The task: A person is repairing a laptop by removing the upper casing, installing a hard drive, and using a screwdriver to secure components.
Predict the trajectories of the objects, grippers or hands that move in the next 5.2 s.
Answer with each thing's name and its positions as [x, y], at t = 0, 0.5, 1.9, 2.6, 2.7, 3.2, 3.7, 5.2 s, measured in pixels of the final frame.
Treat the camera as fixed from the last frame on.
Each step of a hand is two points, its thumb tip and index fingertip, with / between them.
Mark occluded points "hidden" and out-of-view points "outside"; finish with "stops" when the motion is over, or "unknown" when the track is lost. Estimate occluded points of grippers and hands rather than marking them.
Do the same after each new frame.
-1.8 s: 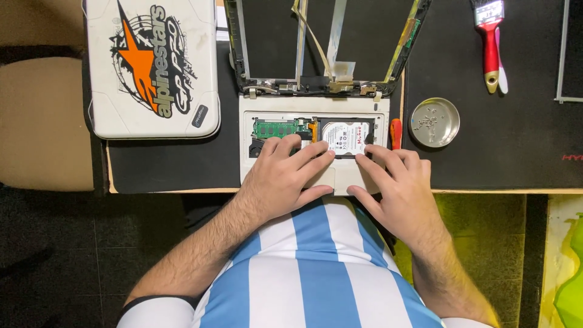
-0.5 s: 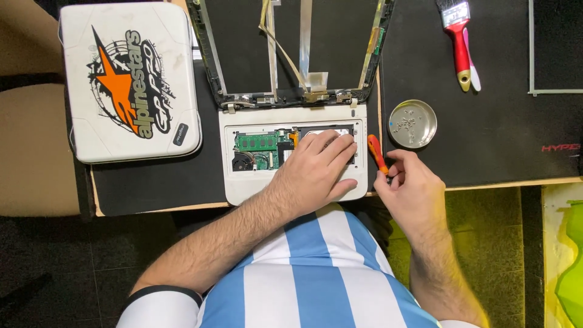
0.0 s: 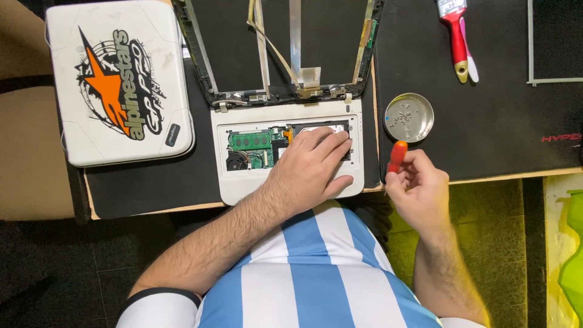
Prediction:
red and orange screwdriver: [395, 160] [472, 142] [472, 100] [375, 128] [375, 128] [377, 132] [374, 141] [391, 129]
left hand: [354, 177]/[347, 143] [354, 177]/[348, 143] [346, 172]/[346, 142] [336, 151]/[336, 143] [336, 151]/[335, 146] [331, 149]/[329, 148] [331, 150]/[332, 145] [351, 168]/[340, 144]
right hand: [394, 172]/[395, 166] [455, 141]/[468, 136] [456, 103]/[487, 89] [360, 135]/[393, 107] [362, 135]/[394, 108] [361, 140]/[395, 116] [355, 147]/[391, 130] [379, 132]/[425, 113]

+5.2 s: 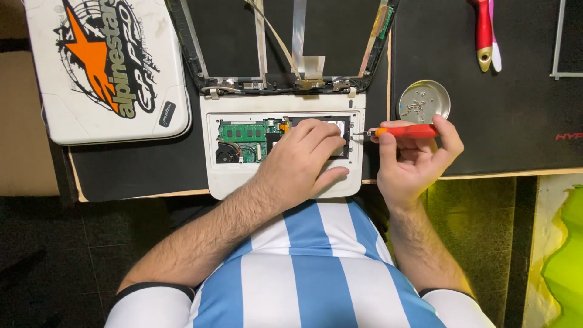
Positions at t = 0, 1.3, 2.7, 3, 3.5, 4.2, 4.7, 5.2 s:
red and orange screwdriver: [399, 132] [391, 125] [377, 111] [374, 116] [374, 116] [377, 116] [369, 121] [374, 122]
left hand: [350, 169]/[341, 142] [362, 175]/[350, 128] [356, 173]/[349, 133] [354, 172]/[348, 134] stops
right hand: [385, 133]/[439, 118] [375, 124]/[419, 109] [368, 117]/[393, 97] [362, 120]/[386, 104] [361, 115]/[385, 107] [362, 118]/[389, 108] [356, 120]/[381, 115] [356, 121]/[384, 115]

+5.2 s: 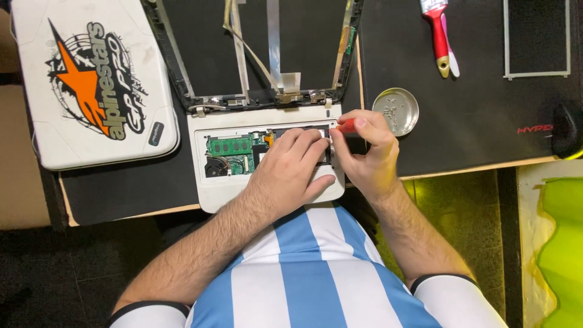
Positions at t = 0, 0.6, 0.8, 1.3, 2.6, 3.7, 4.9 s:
red and orange screwdriver: [347, 127] [348, 128] [348, 128] [427, 127] [440, 110] [398, 138] [368, 143]
left hand: [333, 174]/[327, 141] [333, 174]/[328, 140] [333, 174]/[327, 140] [331, 175]/[328, 140] [332, 173]/[328, 140] [331, 169]/[324, 152] [336, 174]/[331, 159]
right hand: [332, 127]/[355, 119] [337, 131]/[356, 123] [337, 129]/[357, 122] [411, 125]/[461, 133] [429, 107]/[476, 105] [380, 139]/[434, 127] [351, 146]/[395, 129]

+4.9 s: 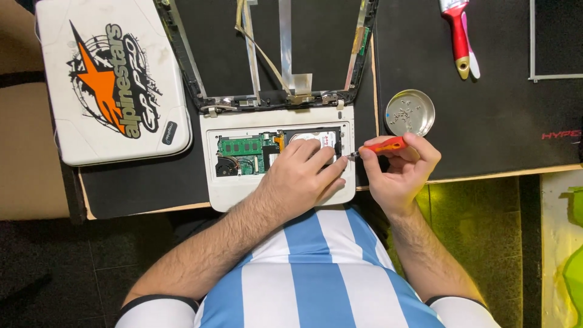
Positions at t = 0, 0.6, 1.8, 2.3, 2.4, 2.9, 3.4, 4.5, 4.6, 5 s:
red and orange screwdriver: [381, 148] [388, 148] [361, 161] [360, 157] [355, 156] [359, 154] [363, 154] [358, 157] [360, 158] [363, 158]
right hand: [362, 150]/[409, 134] [369, 148]/[419, 135] [348, 158]/[366, 154] [349, 153]/[368, 146] [344, 153]/[356, 145] [352, 152]/[364, 146] [354, 154]/[374, 145] [348, 155]/[362, 148] [352, 157]/[367, 151] [351, 153]/[371, 150]

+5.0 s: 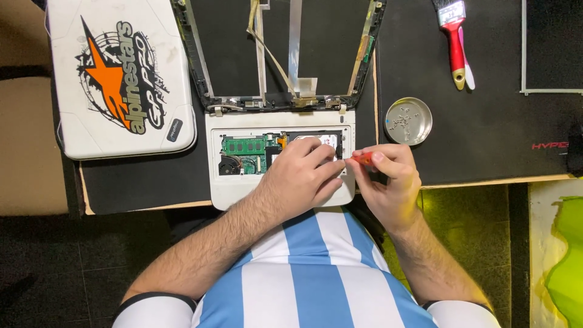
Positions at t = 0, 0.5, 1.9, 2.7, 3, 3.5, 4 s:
red and orange screwdriver: [363, 159] [362, 156] [360, 158] [369, 150] [411, 148] [448, 125] [446, 124]
left hand: [343, 177]/[338, 166] [343, 177]/[338, 166] [344, 178]/[338, 167] [342, 177]/[336, 164] [313, 167]/[308, 173] [200, 163]/[200, 164] [205, 164]/[206, 157]
right hand: [352, 154]/[372, 151] [353, 154]/[370, 148] [352, 157]/[367, 147] [357, 152]/[389, 136] [394, 152]/[434, 131] [445, 135]/[453, 124] [445, 135]/[463, 114]

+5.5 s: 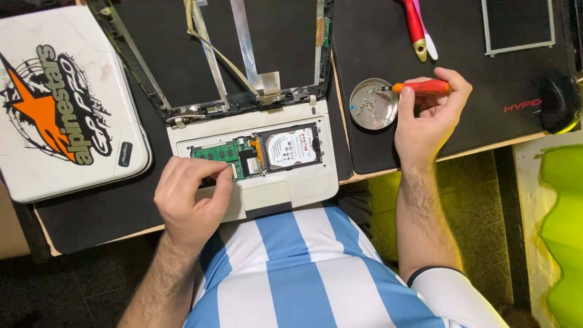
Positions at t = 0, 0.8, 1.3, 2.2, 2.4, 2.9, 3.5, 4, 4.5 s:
red and orange screwdriver: [417, 87] [417, 96] [299, 128] [294, 130] [292, 131] [291, 135] [287, 140] [292, 125] [279, 118]
left hand: [226, 163]/[228, 166] [251, 153]/[243, 154] [258, 158]/[250, 149] [253, 154]/[252, 153] [253, 154]/[252, 153] [254, 155]/[253, 154] [254, 154]/[253, 153] [260, 155]/[249, 145] [275, 167]/[262, 154]
right hand: [407, 84]/[439, 69] [411, 96]/[443, 81] [292, 134]/[314, 99] [286, 138]/[311, 102] [287, 139]/[318, 106] [281, 144]/[314, 115] [276, 152]/[307, 122] [283, 136]/[312, 105] [275, 126]/[291, 98]

